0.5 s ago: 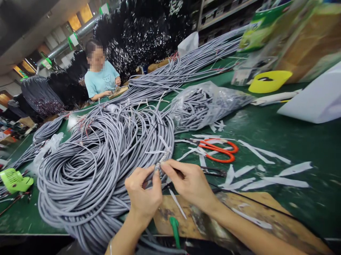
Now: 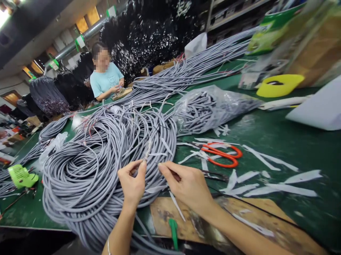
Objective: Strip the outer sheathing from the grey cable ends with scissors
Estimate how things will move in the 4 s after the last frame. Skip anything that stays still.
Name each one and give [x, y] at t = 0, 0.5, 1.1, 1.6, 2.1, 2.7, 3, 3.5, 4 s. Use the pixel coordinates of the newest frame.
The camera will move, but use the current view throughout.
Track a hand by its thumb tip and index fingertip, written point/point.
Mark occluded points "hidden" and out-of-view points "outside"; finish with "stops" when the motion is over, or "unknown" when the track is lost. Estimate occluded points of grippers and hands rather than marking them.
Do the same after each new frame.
grey cable with stripped end: [145, 157] [156, 164] [151, 164] [152, 164] [159, 164] [153, 167] [156, 168] [157, 166] [155, 170]
thin dark metal pick: [175, 175] [176, 173] [175, 175] [179, 179] [178, 173] [178, 175] [177, 176] [179, 176] [177, 188]
left hand: [145, 162]/[148, 161] [154, 168]/[157, 165] [149, 163]/[153, 164] [149, 161]/[156, 166] [157, 168]/[161, 168] [150, 163]/[157, 173] [152, 164]/[159, 176] [152, 169]/[158, 167] [150, 168]/[156, 172]
right hand: [161, 165]/[164, 177] [161, 164]/[166, 180] [161, 164]/[166, 179] [164, 170]/[163, 180] [163, 163]/[166, 179] [167, 161]/[165, 170] [162, 165]/[162, 176] [162, 166]/[164, 182] [162, 173]/[159, 182]

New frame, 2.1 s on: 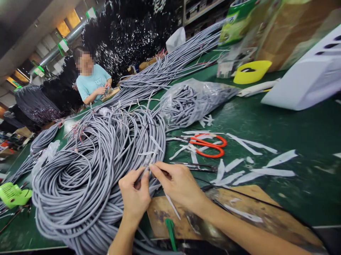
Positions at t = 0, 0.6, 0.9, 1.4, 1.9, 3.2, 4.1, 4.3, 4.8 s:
grey cable with stripped end: [148, 166] [142, 170] [145, 171] [146, 170] [143, 174] [144, 173] [145, 171] [146, 170] [149, 170]
thin dark metal pick: [166, 174] [166, 176] [166, 177] [166, 177] [165, 191] [169, 180] [169, 181] [170, 182] [170, 176]
left hand: [146, 171]/[151, 170] [138, 167]/[147, 176] [140, 168]/[149, 178] [141, 173]/[147, 170] [139, 172]/[146, 175] [140, 175]/[142, 173] [141, 174]/[144, 171] [141, 174]/[145, 171] [145, 174]/[151, 173]
right hand: [151, 166]/[156, 181] [154, 163]/[154, 172] [150, 168]/[152, 178] [149, 170]/[154, 184] [149, 178]/[148, 186] [154, 169]/[150, 173] [155, 169]/[152, 173] [155, 169]/[153, 173] [154, 168]/[156, 181]

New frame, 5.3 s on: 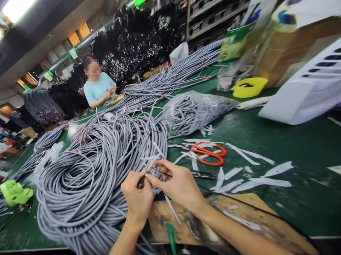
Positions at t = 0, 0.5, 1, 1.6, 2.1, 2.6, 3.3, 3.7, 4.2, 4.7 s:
grey cable with stripped end: [149, 170] [152, 170] [150, 171] [140, 170] [148, 181] [145, 177] [151, 174] [159, 190] [147, 184] [156, 183]
thin dark metal pick: [165, 174] [167, 172] [169, 170] [170, 169] [170, 167] [172, 172] [169, 170] [168, 171] [167, 172] [168, 163]
left hand: [144, 174]/[149, 171] [148, 174]/[153, 172] [148, 176]/[147, 174] [141, 176]/[146, 180] [148, 185]/[142, 188] [142, 176]/[131, 178] [152, 178]/[147, 179] [159, 217]/[161, 220] [156, 208]/[139, 158] [170, 201]/[151, 161]
right hand: [151, 171]/[154, 170] [154, 169]/[152, 159] [152, 169]/[155, 155] [164, 165]/[164, 150] [149, 178]/[147, 161] [147, 180]/[151, 165] [154, 169]/[159, 162] [157, 161]/[164, 157] [152, 181]/[145, 161] [154, 170]/[155, 164]

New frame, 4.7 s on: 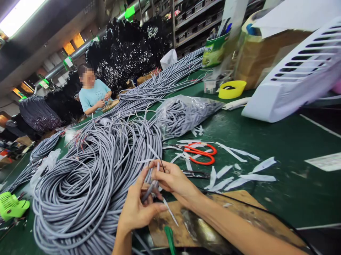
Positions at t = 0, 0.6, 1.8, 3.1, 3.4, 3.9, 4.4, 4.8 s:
grey cable with stripped end: [152, 186] [144, 181] [142, 179] [144, 181] [147, 182] [140, 184] [144, 180] [145, 181]
thin dark metal pick: [162, 166] [166, 171] [167, 173] [164, 181] [167, 184] hidden hidden hidden
left hand: [165, 204]/[146, 165] [142, 183]/[138, 171] [142, 182]/[139, 177] [145, 177]/[146, 184] [125, 171]/[126, 177] [143, 185]/[148, 185] [140, 185]/[143, 179] [142, 185]/[145, 180]
right hand: [149, 174]/[149, 168] [143, 180]/[145, 168] [145, 173]/[146, 164] [142, 179]/[140, 184] [149, 179]/[147, 187] [147, 184]/[146, 177] [154, 178]/[151, 180] [153, 177]/[151, 179]

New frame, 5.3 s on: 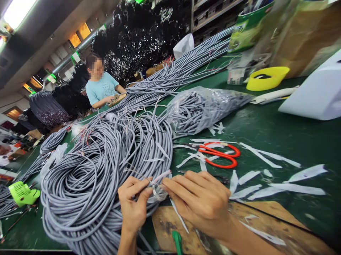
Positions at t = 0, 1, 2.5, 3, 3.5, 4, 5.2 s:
grey cable with stripped end: [155, 183] [156, 183] [159, 186] [162, 186] [148, 179] [151, 183] [130, 184]
thin dark metal pick: hidden [175, 187] [165, 179] [169, 181] [178, 179] [169, 189] [182, 183]
left hand: [150, 186]/[153, 179] [153, 186]/[159, 181] [158, 186]/[163, 189] [159, 186]/[164, 190] [145, 175]/[147, 182] [147, 174]/[146, 180] [124, 174]/[131, 181]
right hand: [166, 180]/[161, 184] [159, 176]/[163, 191] [159, 175]/[164, 185] [162, 174]/[167, 187] [179, 191]/[192, 213] [149, 185]/[156, 181] [162, 175]/[163, 187]

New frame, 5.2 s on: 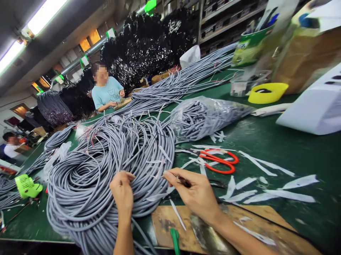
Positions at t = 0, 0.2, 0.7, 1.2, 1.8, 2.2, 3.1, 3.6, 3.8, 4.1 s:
grey cable with stripped end: [133, 180] [155, 178] [140, 181] [151, 182] [160, 184] [156, 178] [150, 179] [158, 179] [152, 177] [152, 176]
thin dark metal pick: [182, 181] [176, 185] [179, 194] [179, 190] [180, 184] [178, 185] [174, 188] stops
left hand: [129, 170]/[135, 178] [154, 176]/[160, 179] [129, 165]/[137, 169] [153, 182]/[156, 184] [155, 185]/[166, 183] [152, 179]/[158, 180] [148, 176]/[153, 174] [155, 180]/[161, 179] [150, 177]/[154, 176] [149, 178]/[153, 176]
right hand: [165, 173]/[165, 184] [160, 178]/[157, 187] [161, 185]/[159, 193] [167, 169]/[164, 174] [161, 176]/[175, 191] [161, 169]/[165, 179] [157, 177]/[160, 195] [161, 173]/[168, 193] [162, 170]/[170, 190] [156, 177]/[166, 198]

